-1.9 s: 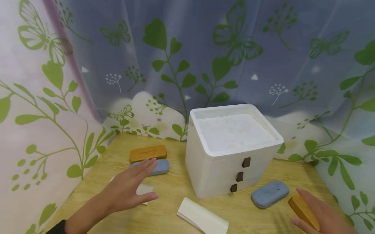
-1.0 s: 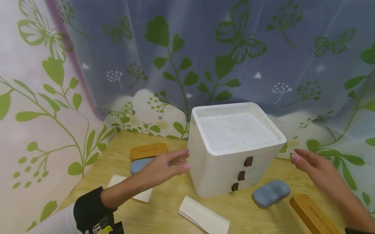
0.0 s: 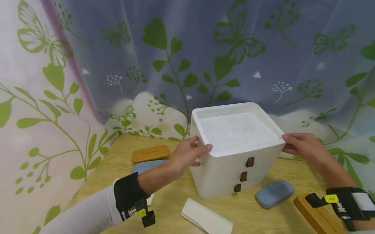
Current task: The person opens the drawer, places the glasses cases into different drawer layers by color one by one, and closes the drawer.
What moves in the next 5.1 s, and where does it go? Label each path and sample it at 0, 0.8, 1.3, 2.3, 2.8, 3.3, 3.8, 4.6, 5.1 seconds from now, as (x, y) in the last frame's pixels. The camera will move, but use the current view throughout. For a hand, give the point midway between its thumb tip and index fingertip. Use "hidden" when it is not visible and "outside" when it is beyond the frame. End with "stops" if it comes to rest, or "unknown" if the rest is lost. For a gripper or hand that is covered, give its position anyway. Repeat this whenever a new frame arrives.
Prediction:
white plastic drawer cabinet: (235, 149) (235, 148) (234, 148) (231, 146) (229, 143) (227, 142) (226, 141) stops
white drawer with brown pull tab: (248, 161) (248, 161) (245, 160) (237, 157) (233, 155) (229, 154) (227, 152) (225, 151) (224, 151)
left hand: (209, 141) (210, 142) (207, 140) (198, 132) (195, 129) (192, 127) (191, 126) (190, 124) (190, 123)
right hand: (276, 136) (277, 136) (272, 138) (270, 138) (267, 138) (266, 139) (265, 139) stops

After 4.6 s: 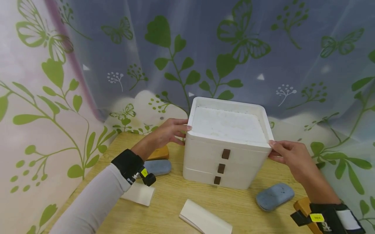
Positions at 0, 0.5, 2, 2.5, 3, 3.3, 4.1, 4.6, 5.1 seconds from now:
right hand: (265, 142) (265, 142) (251, 158) (231, 158) (224, 157) (222, 158) (223, 162) (224, 167) (225, 170)

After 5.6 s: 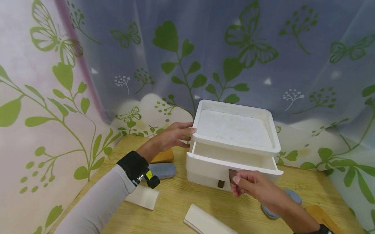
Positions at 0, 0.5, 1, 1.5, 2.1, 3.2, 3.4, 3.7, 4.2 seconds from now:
white drawer with brown pull tab: (232, 165) (233, 168) (233, 170) (233, 173) stops
right hand: (231, 181) (233, 190) (233, 196) (235, 202) (235, 208) (240, 211) (246, 207) (267, 206) unknown

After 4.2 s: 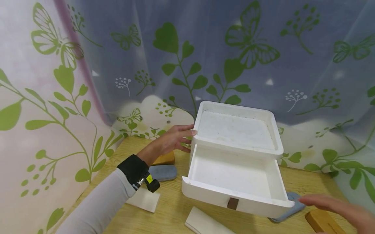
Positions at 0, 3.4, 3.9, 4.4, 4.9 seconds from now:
orange glasses case: (326, 224) hidden hidden (343, 208) (333, 190)

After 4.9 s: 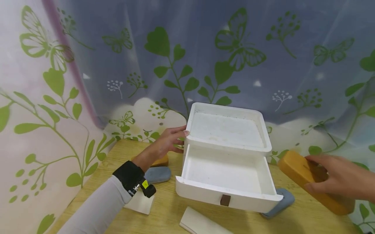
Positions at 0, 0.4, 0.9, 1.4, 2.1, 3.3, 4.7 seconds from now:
orange glasses case: (315, 183) (300, 170) (270, 161) (243, 163) (230, 170) (225, 168) (225, 168)
right hand: (300, 168) (284, 159) (256, 153) (232, 160) (224, 170) (219, 169) (231, 139)

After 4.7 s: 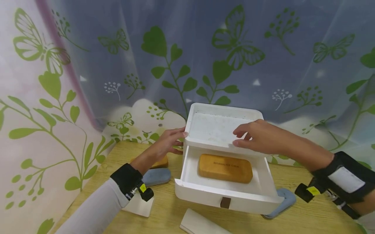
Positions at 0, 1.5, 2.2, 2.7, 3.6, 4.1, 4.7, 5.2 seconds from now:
orange glasses case: (152, 162) (152, 162) (152, 162) (152, 162) (149, 163) (149, 163) (149, 158) (151, 145)
left hand: (188, 130) (188, 130) (188, 130) (171, 139) (156, 157) (154, 160) (154, 155) (157, 141)
right hand: (231, 140) (260, 142) stops

